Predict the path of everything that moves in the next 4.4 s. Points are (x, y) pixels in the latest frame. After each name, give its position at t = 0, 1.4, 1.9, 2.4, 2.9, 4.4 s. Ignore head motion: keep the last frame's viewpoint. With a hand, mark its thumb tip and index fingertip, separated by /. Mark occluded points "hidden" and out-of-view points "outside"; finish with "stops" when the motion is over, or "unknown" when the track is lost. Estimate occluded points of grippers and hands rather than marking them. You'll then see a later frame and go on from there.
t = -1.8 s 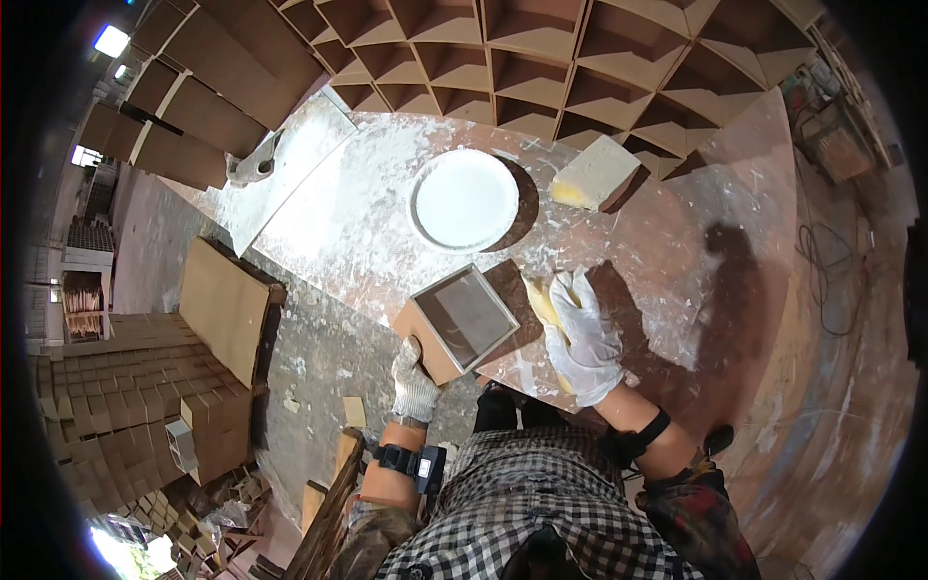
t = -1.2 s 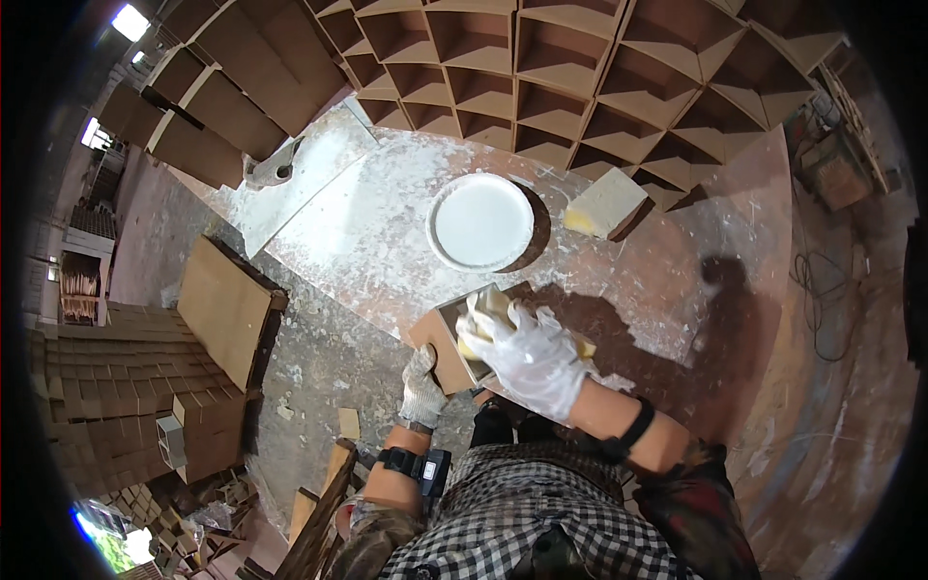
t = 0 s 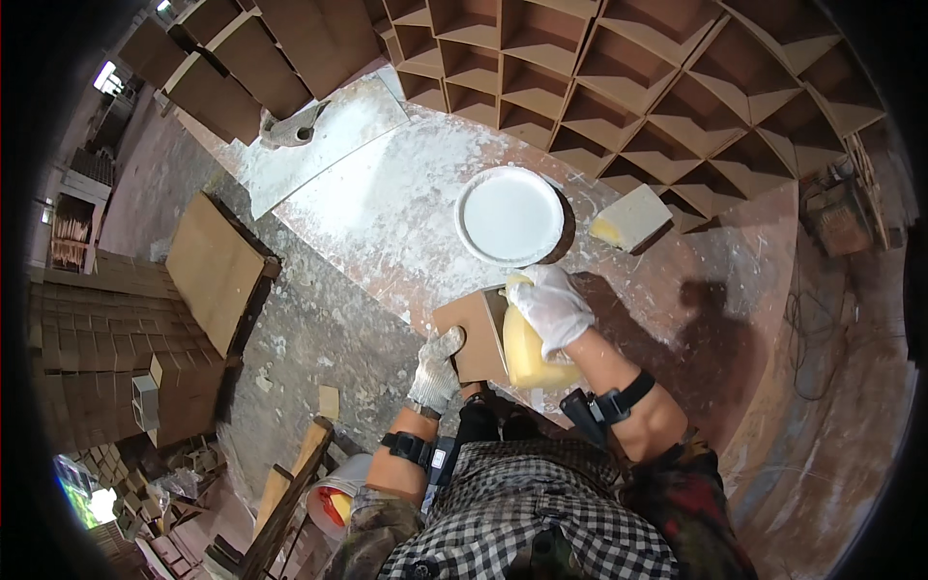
small open wooden box: (478, 335) (496, 329) (498, 330) (505, 330) (523, 337) (506, 354)
long yellow sponge applicator: (528, 345) (608, 316) (585, 374) (595, 382) (625, 359) (556, 258)
left hand: (453, 334)/(457, 317) (458, 320)/(467, 308) (461, 318)/(469, 308) (478, 317)/(484, 308) (517, 332)/(516, 318) (536, 398)/(527, 372)
right hand: (511, 293)/(513, 293) (557, 329)/(555, 319) (548, 348)/(537, 346) (559, 354)/(563, 350) (624, 328)/(616, 312) (532, 233)/(537, 209)

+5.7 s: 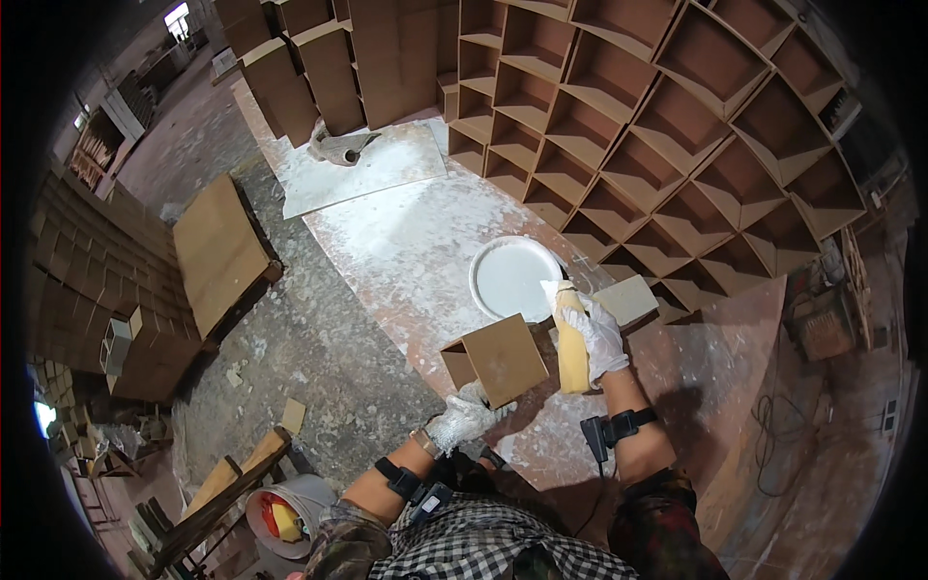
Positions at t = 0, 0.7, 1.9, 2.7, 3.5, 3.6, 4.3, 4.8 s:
small open wooden box: (496, 361) (486, 361) (534, 392) (538, 396) (549, 397) stops
long yellow sponge applicator: (570, 338) (539, 391) (580, 400) (591, 462) (593, 408) (588, 413) (599, 401) (618, 450)
left hand: (513, 406)/(512, 383) (505, 412)/(504, 393) (545, 442)/(536, 425) (540, 442)/(535, 430) (547, 445)/(541, 432) (547, 443)/(541, 430) (542, 439)/(562, 420) (531, 442)/(534, 432)
right hand: (567, 310)/(563, 295) (525, 380)/(513, 360) (577, 379)/(577, 364) (583, 446)/(592, 423) (600, 392)/(595, 375) (593, 405)/(590, 388) (597, 394)/(592, 374) (621, 436)/(627, 412)

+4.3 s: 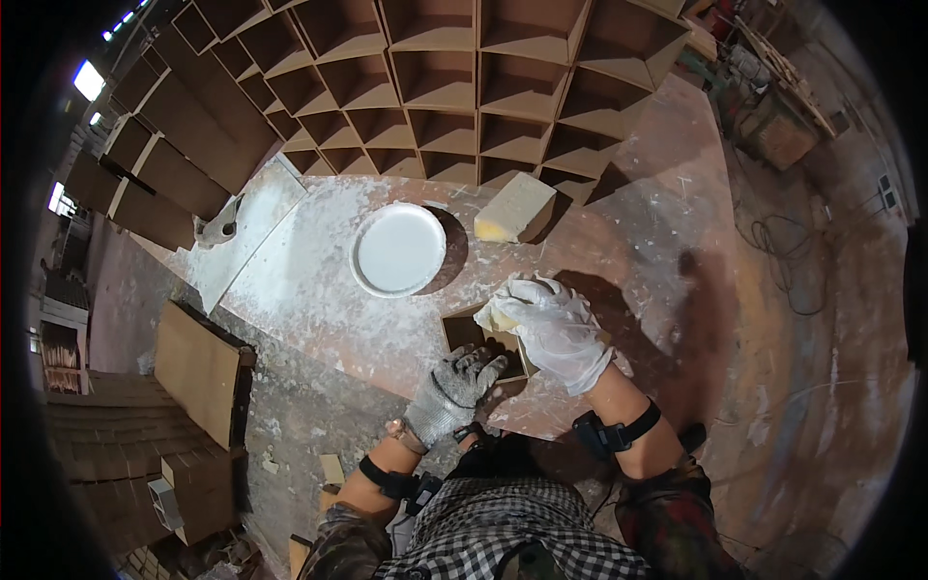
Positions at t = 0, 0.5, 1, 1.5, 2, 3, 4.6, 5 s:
small open wooden box: (484, 345) (487, 343) (482, 340) (484, 356) (483, 353) (485, 369) (508, 363) (520, 360)
long yellow sponge applicator: (525, 326) (571, 370) (576, 427) (545, 370) (557, 396) (517, 378) (535, 412) (555, 448)
left hand: (496, 390)/(504, 362) (492, 396)/(487, 386) (477, 392)/(491, 363) (479, 407)/(491, 392) (479, 394)/(486, 382) (484, 425)/(495, 403) (513, 427)/(515, 409) (518, 424)/(520, 407)
right hand: (518, 320)/(501, 303) (569, 351)/(558, 324) (565, 408)/(555, 387) (551, 354)/(552, 324) (553, 374)/(546, 352) (515, 357)/(520, 342) (528, 397)/(521, 378) (546, 423)/(543, 403)

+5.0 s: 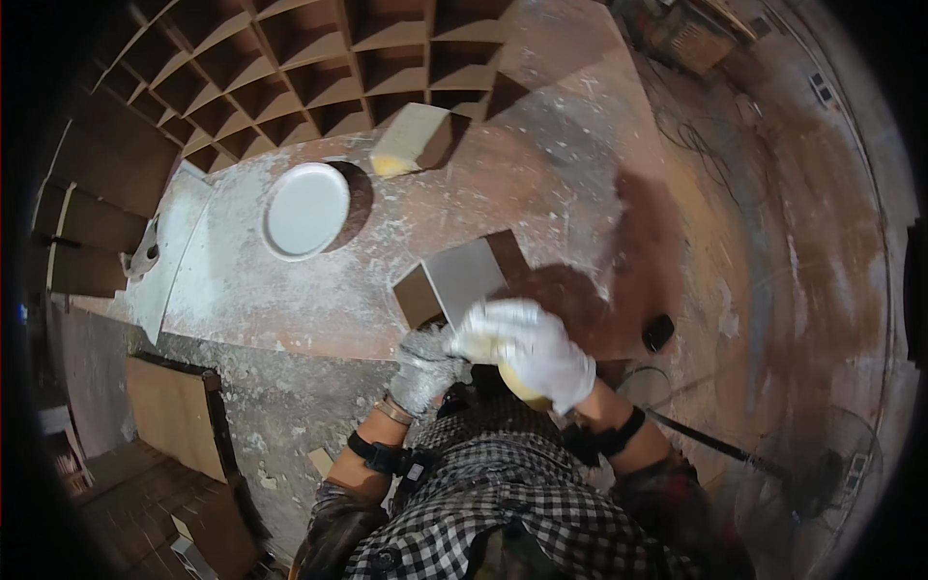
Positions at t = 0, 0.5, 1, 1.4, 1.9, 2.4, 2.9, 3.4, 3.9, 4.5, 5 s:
small open wooden box: (451, 287) (440, 298) (451, 291) (441, 296) (446, 295) (449, 296) (429, 301) (435, 288) (453, 292) (447, 282) (439, 306)
long yellow sponge applicator: (505, 365) (492, 299) (512, 364) (464, 294) (508, 299) (530, 370) (468, 300) (455, 321) (536, 361) (543, 370) (481, 291)
left hand: (468, 354)/(465, 336) (459, 343)/(459, 337) (455, 345)/(456, 332) (462, 345)/(462, 334) (453, 348)/(458, 337) (451, 349)/(459, 339) (454, 354)/(457, 334) (468, 358)/(467, 334) (464, 354)/(464, 334) (462, 337)/(456, 327) (447, 326)/(444, 287)
right hand: (488, 341)/(476, 318) (473, 279)/(475, 236) (512, 358)/(507, 316) (457, 292)/(444, 247) (505, 291)/(494, 255) (537, 356)/(529, 327) (450, 301)/(431, 272) (453, 324)/(439, 285) (527, 355)/(520, 321) (541, 364)/(537, 333) (473, 268)/(465, 237)

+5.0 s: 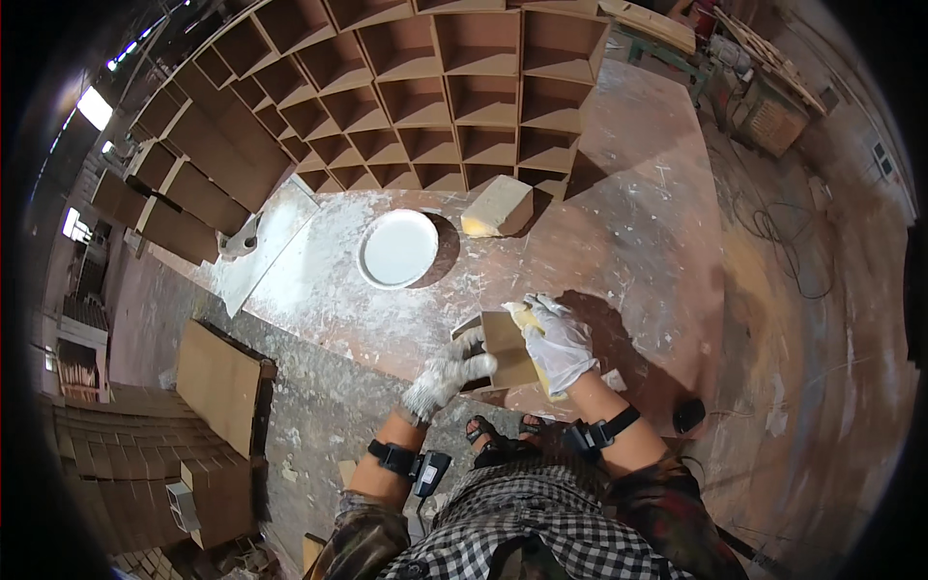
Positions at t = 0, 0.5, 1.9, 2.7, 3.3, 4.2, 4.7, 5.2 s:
long yellow sponge applicator: (535, 348) (554, 396) (583, 385) (569, 388) (541, 318) (538, 335) (569, 325) (581, 403)
left hand: (497, 367)/(504, 337) (520, 408)/(515, 389) (513, 414)/(512, 392) (511, 412)/(514, 386) (518, 417)/(519, 389) (515, 412)/(514, 390) (519, 421)/(510, 391) (517, 424)/(510, 396)
right hand: (532, 328)/(531, 300) (559, 398)/(550, 364) (549, 383)/(543, 357) (541, 392)/(524, 362) (519, 338)/(499, 316) (516, 367)/(490, 343) (557, 340)/(533, 319) (563, 417)/(545, 401)

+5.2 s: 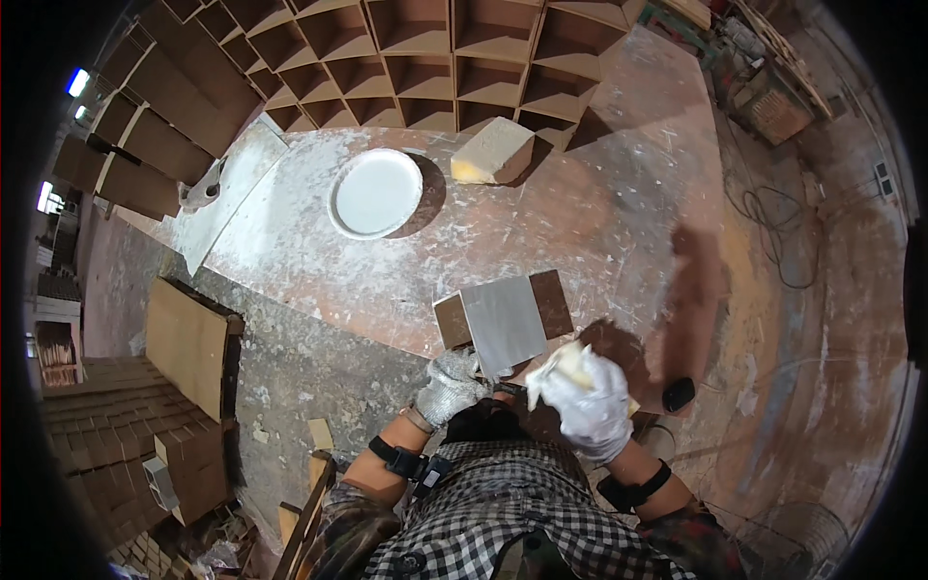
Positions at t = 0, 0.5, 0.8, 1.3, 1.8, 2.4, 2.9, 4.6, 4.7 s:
small open wooden box: (492, 323) (488, 324) (486, 325) (492, 321) (494, 321) (459, 297) (465, 299) (412, 294) (412, 293)
long yellow sponge applicator: (579, 378) (576, 347) (568, 303) (561, 366) (558, 394) (541, 309) (488, 332) (539, 332) (540, 333)
left hand: (503, 395)/(496, 362) (492, 382)/(495, 364) (486, 383)/(494, 357) (504, 387)/(496, 357) (497, 385)/(502, 358) (470, 356)/(479, 338) (482, 363)/(485, 340) (393, 282)/(399, 284) (390, 283)/(393, 289)
right hand: (558, 393)/(539, 375) (556, 362)/(527, 330) (548, 328)/(514, 290) (535, 383)/(505, 348) (531, 409)/(502, 379) (532, 323)/(513, 280) (488, 336)/(453, 319) (533, 309)/(526, 280) (528, 312)/(523, 281)

